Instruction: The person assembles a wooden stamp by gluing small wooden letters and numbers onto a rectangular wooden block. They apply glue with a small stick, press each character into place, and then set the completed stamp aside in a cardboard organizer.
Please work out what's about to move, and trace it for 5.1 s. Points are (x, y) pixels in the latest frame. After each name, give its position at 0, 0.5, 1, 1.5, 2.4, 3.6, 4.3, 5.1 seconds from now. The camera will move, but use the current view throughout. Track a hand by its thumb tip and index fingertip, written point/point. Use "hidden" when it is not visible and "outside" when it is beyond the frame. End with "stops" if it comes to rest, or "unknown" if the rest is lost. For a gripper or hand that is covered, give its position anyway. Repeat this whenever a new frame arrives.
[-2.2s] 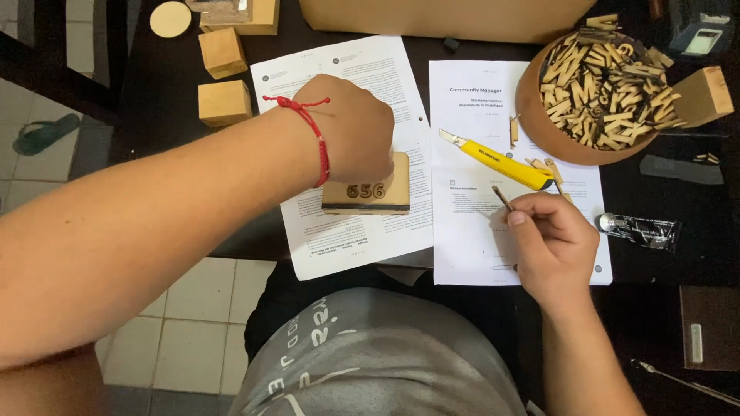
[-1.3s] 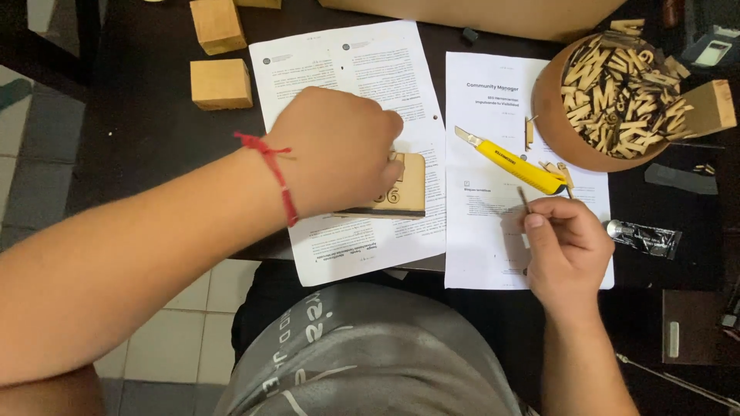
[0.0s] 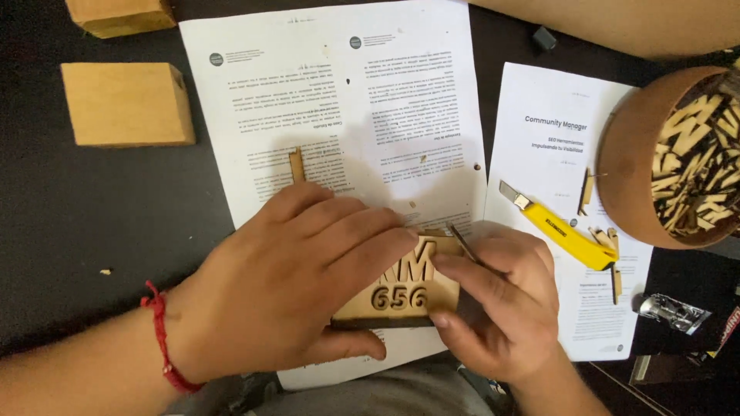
wooden holder lettered KM 656: (395, 281) (406, 278) (406, 279) (406, 278) (404, 279) (414, 302) (421, 311) (422, 309)
thin wooden glue stick: (465, 245) (459, 272) (451, 276) (446, 278) (448, 279) (489, 231) (496, 241) (497, 238)
left hand: (388, 362)/(409, 240) (378, 338)/(404, 276) (391, 314)/(402, 265) (387, 304)/(403, 264) (383, 295)/(403, 262) (378, 331)/(406, 319) (384, 332)/(419, 329) (382, 328)/(430, 321)
right hand: (440, 311)/(443, 258) (442, 308)/(442, 276) (435, 313)/(431, 273) (434, 310)/(430, 276) (435, 310)/(433, 277) (452, 298)/(462, 251) (462, 307)/(467, 261) (452, 299)/(473, 272)

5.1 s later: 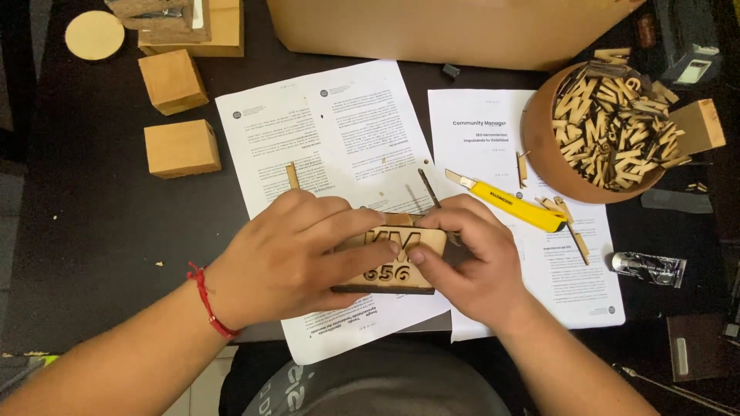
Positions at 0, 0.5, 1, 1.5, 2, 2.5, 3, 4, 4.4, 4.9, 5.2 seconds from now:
wooden holder lettered KM 656: (388, 257) (386, 253) (382, 242) (382, 244) (382, 244) (382, 244) (380, 240) (490, 372) outside outside outside
thin wooden glue stick: (429, 188) (431, 184) (464, 171) (528, 213) (485, 405) (562, 256) (547, 261) stops
wooden spacer block: (398, 220) (397, 215) hidden hidden hidden hidden hidden (534, 351) outside outside outside
left hand: (367, 290)/(389, 253) (365, 284)/(389, 233) (361, 288)/(384, 202) (327, 239)/(315, 243) (464, 415)/outside (398, 365)/(384, 363) (370, 301)/(374, 176) outside outside outside outside
right hand: (412, 247)/(422, 221) (415, 244)/(421, 219) (471, 219)/(441, 199) (542, 242)/(556, 222) outside/(494, 410) (570, 269)/(565, 257) (445, 298)/(449, 250) outside/(527, 304) outside/(575, 337) outside/(604, 399) outside/(529, 379)

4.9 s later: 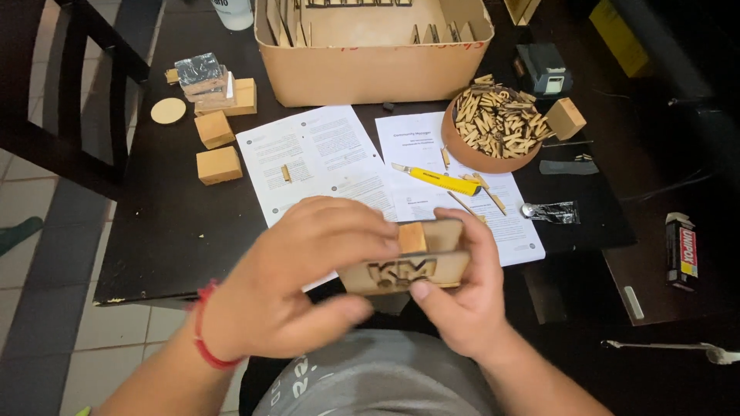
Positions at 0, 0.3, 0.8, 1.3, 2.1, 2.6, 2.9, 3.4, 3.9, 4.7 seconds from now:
wooden holder lettered KM 656: (402, 261) (397, 285) (389, 306) (396, 293) (395, 268) (337, 227) (330, 228) (328, 218) (326, 212) (344, 206)
wooden spacer block: (410, 237) (384, 263) (371, 280) (391, 273) (391, 279) (343, 220) (329, 209) (373, 162) (427, 200) (435, 197)
left hand: (369, 301)/(395, 253) (350, 303)/(406, 245) (362, 298)/(403, 265) (337, 281)/(389, 227) (387, 300)/(382, 259) (342, 239)/(349, 200) (342, 242)/(349, 190) (336, 241)/(348, 202) (328, 213)/(343, 199) (289, 178)/(323, 178)
right hand: (418, 284)/(444, 214) (424, 297)/(414, 221) (416, 314)/(406, 237) (415, 310)/(428, 241) (435, 298)/(455, 263) (375, 221)/(355, 213) (367, 220)/(333, 216) (392, 151)/(366, 161) (433, 222)/(431, 178) (364, 215)/(392, 228)

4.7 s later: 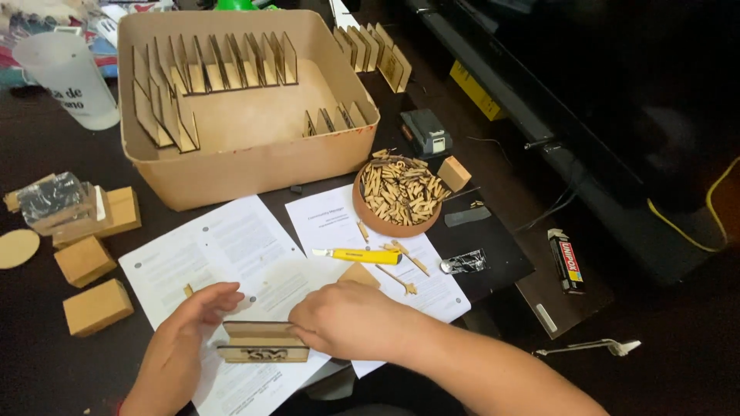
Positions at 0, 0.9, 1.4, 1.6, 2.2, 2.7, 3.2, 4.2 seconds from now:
wooden holder lettered KM 656: (264, 343) (387, 112) (388, 125) stops
black tool battery: (425, 133) (426, 133) (427, 133) (418, 120) (387, 78) (383, 81) (397, 99) (397, 99)
left hand: (191, 313)/(235, 290) (213, 369)/(212, 322) (205, 366)/(203, 329) (208, 363)/(204, 325) (205, 338)/(214, 313) (196, 336)/(215, 319) (237, 331)/(237, 333) outside
right hand: (290, 331)/(323, 334) (400, 115)/(408, 126) (412, 122)/(438, 99) (410, 138)/(436, 96) (380, 94)/(407, 52) (374, 97)/(403, 61) (424, 149)/(434, 101) outside

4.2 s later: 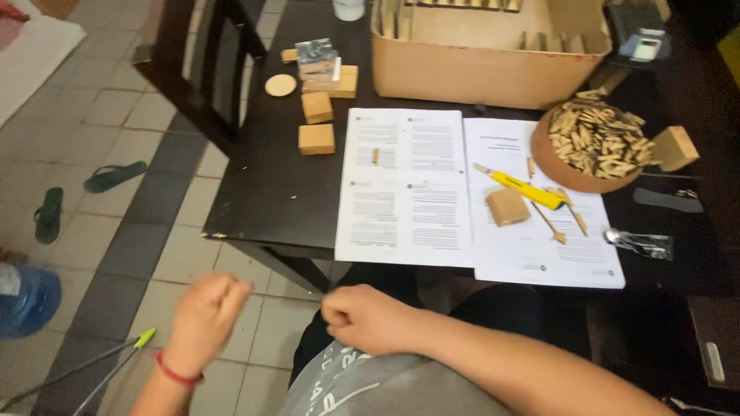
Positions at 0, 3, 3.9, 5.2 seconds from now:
wooden spacer block: (506, 207) (503, 205) (477, 297) (452, 304)
right hand: (334, 329)/(351, 320) (506, 212)/(514, 188) (479, 293)/(471, 264) (465, 294)/(449, 282)

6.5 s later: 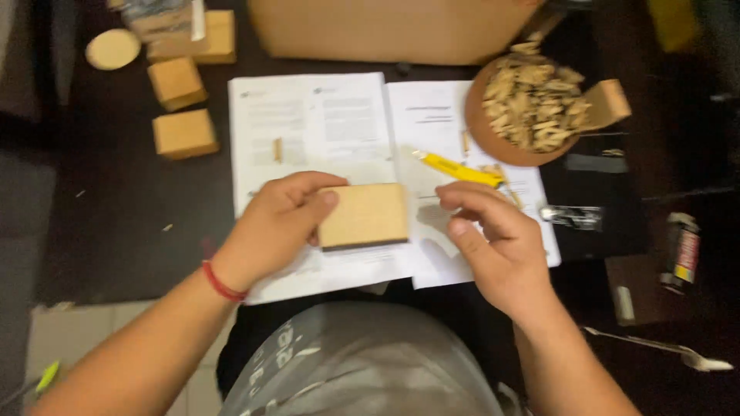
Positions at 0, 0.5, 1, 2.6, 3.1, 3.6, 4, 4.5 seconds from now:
blank wooden holder: (362, 215) (341, 202) (360, 201) (367, 213) stops
yellow utility knife: (459, 170) (459, 170) (459, 170) (459, 170) (477, 179) (465, 156) (421, 154) (431, 164)
left hand: (335, 199)/(348, 193) (324, 197)/(315, 168) (339, 201)/(324, 166) (542, 301)/(533, 270) (458, 185)/(459, 178) (449, 155)/(458, 154) (402, 135)/(429, 149) (461, 134)/(460, 148)
right hand: (456, 221)/(446, 199) (557, 350)/(517, 316) outside/(539, 381) outside (481, 256)/(488, 229) (476, 246)/(488, 218) (564, 239)/(570, 215) (488, 253)/(496, 227)

